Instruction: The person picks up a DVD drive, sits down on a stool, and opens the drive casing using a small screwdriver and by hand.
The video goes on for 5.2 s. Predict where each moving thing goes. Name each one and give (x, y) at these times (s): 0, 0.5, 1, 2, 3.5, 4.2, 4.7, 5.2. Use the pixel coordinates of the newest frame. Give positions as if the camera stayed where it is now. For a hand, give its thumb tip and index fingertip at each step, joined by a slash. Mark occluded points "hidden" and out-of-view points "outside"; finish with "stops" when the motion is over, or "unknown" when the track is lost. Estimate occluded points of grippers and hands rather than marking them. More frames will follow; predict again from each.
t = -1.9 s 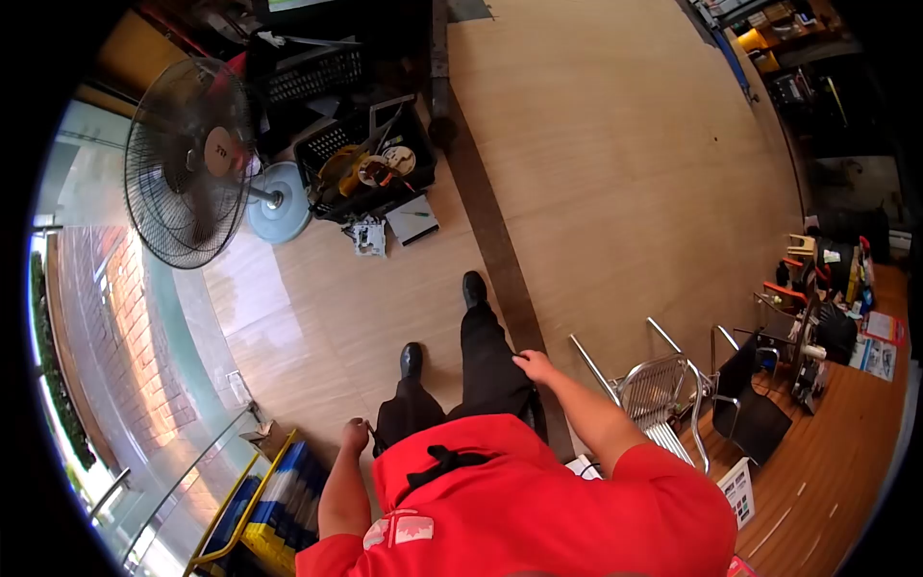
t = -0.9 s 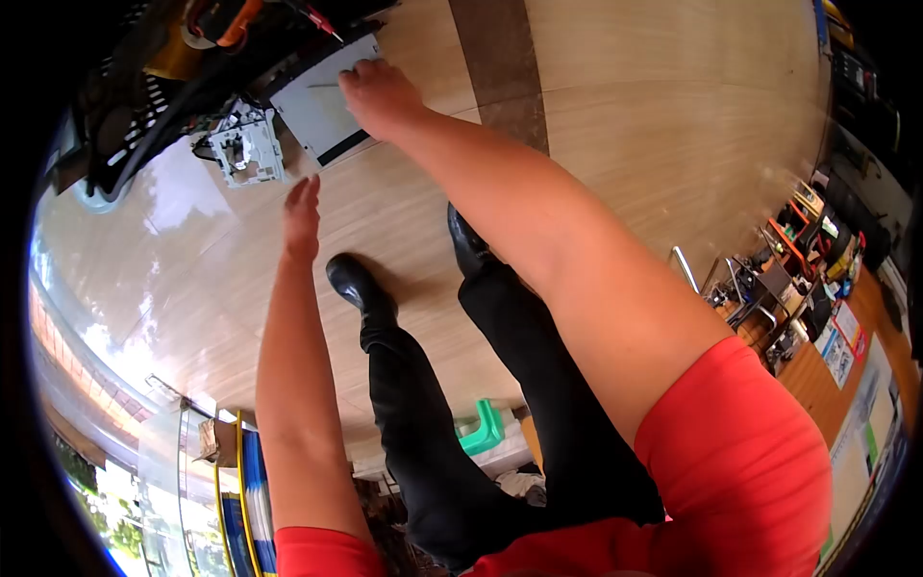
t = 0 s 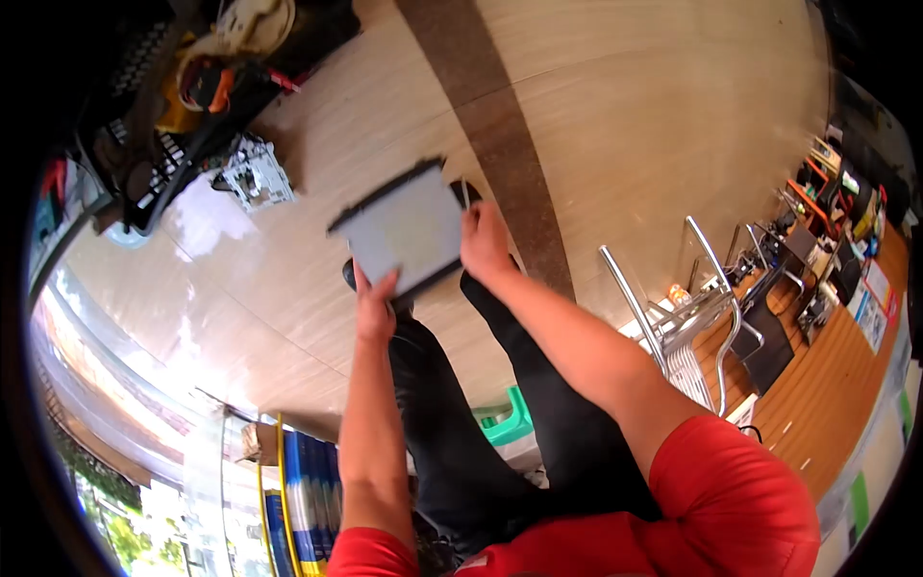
grey DVD drive with black front panel: (404, 231) (491, 462) (513, 511) (512, 486) (477, 377) stops
small green-handled screwdriver: (467, 203) (565, 430) (591, 497) (500, 518) (506, 475) (522, 463) (553, 484) (571, 496)
green plastic stool: (508, 421) (508, 421) (508, 421) (508, 421) (508, 421) (487, 425) (502, 420) (509, 447)
left hand: (390, 271)/(373, 248) (428, 465)/(398, 434) (460, 508)/(431, 486) (490, 490)/(476, 478) (469, 398)/(452, 396) (520, 431)/(517, 418) (509, 425)/(512, 416) (516, 431)/(515, 421)
right hand: (464, 211)/(471, 212) (518, 404)/(522, 395) (571, 480)/(569, 473) (501, 519)/(500, 513) (513, 478)/(514, 471) (519, 453)/(519, 446) (554, 460)/(551, 455) (562, 471)/(562, 468)

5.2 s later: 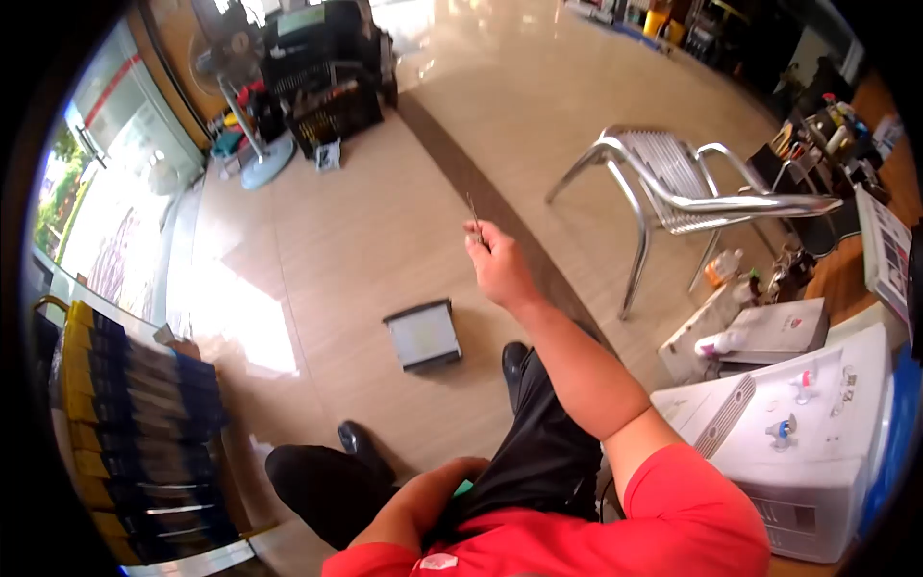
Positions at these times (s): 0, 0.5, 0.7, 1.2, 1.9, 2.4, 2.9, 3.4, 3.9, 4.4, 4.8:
small green-handled screwdriver: (476, 225) (546, 268) (571, 336) (590, 341) (551, 305) (556, 306) (570, 304) (570, 306) (602, 425) (588, 488) (509, 479)
green plastic stool: (463, 488) (473, 482) (477, 479) (487, 474) stops
left hand: (498, 487)/(503, 476) (498, 381)/(524, 384) (480, 386)/(510, 375) (474, 372)/(489, 377) (337, 472)/(349, 465) (364, 507)/(376, 504) (325, 467)/(334, 460) (304, 484)/(292, 462) (561, 487)/(541, 459) (550, 480)/(531, 457) (370, 487)/(332, 468)
right hand: (469, 241)/(467, 231) (538, 293)/(530, 287) (568, 361)/(559, 363) (587, 365)/(583, 367) (549, 322)/(549, 325) (554, 324)/(553, 328) (567, 325)/(565, 328) (567, 323)/(569, 320) (595, 440)/(609, 443) (582, 505)/(594, 502) (519, 498)/(522, 483)

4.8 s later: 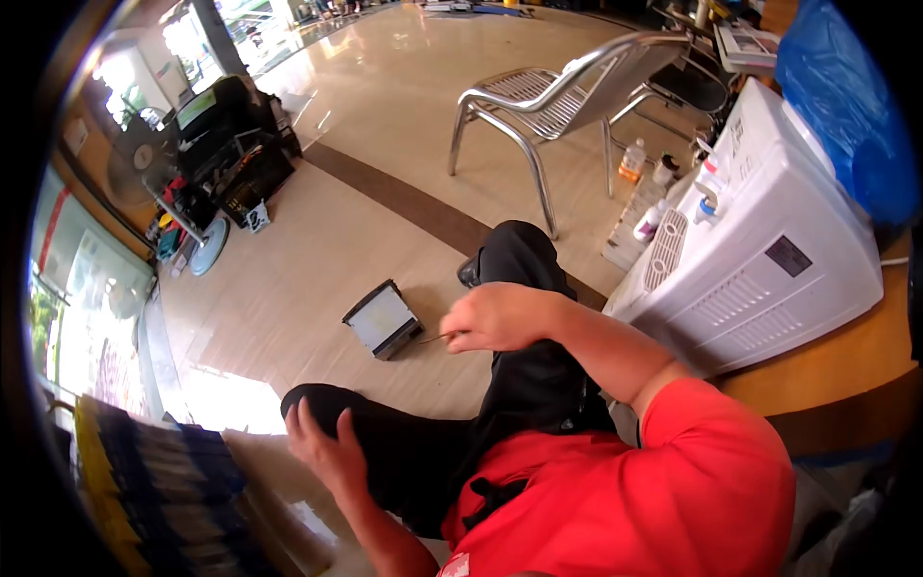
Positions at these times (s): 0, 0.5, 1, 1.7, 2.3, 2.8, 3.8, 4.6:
small green-handled screwdriver: (440, 338) (345, 414) (347, 444) (348, 419) (382, 396) (353, 266) (354, 240) (350, 256)
left hand: (340, 416)/(300, 401) (342, 488)/(333, 494) (299, 455)/(303, 453) (370, 473)/(375, 475) (342, 438)/(332, 418) (325, 309)/(320, 307) (385, 367)/(380, 347) (394, 360)/(387, 344)
right hand: (456, 352)/(458, 343) (372, 423)/(378, 419) (375, 456)/(383, 445) (365, 433)/(362, 421) (400, 385)/(399, 383) (360, 269)/(355, 263) (353, 234)/(355, 235) (356, 251)/(352, 255)

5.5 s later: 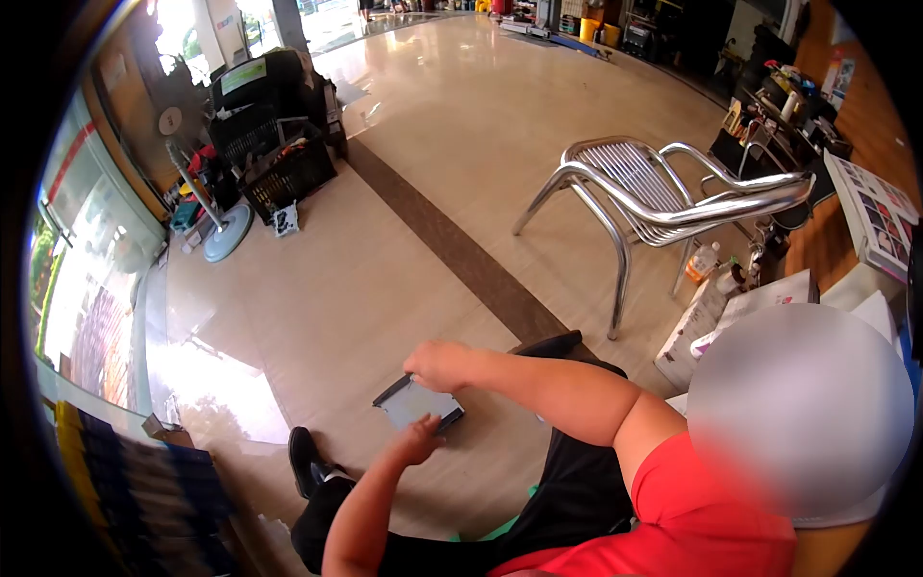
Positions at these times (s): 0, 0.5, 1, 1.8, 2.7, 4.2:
small green-handled screwdriver: hidden hidden (401, 397) (420, 383) (427, 370) (423, 371)
left hand: (442, 440)/(435, 417) (375, 414)/(363, 385) (358, 416)/(345, 392) (354, 413)/(340, 389) (367, 406)/(356, 383) (370, 415)/(359, 395)
right hand: (417, 379)/(417, 375) (420, 391)/(420, 391) (404, 392)/(402, 390) (424, 377)/(419, 377) (438, 365)/(436, 367) (431, 364)/(431, 366)

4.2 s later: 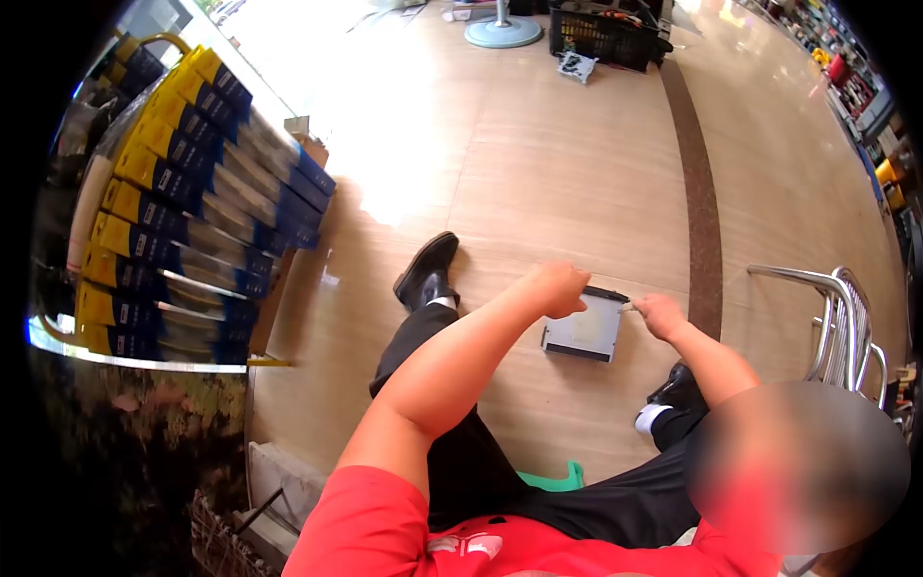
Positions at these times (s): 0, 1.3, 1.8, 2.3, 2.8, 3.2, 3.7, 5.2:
right hand: (642, 309)/(638, 310) (626, 315)/(626, 313) (632, 310)/(637, 307) (623, 315)/(625, 312) (642, 309)/(637, 307) (626, 307)/(629, 308) stops

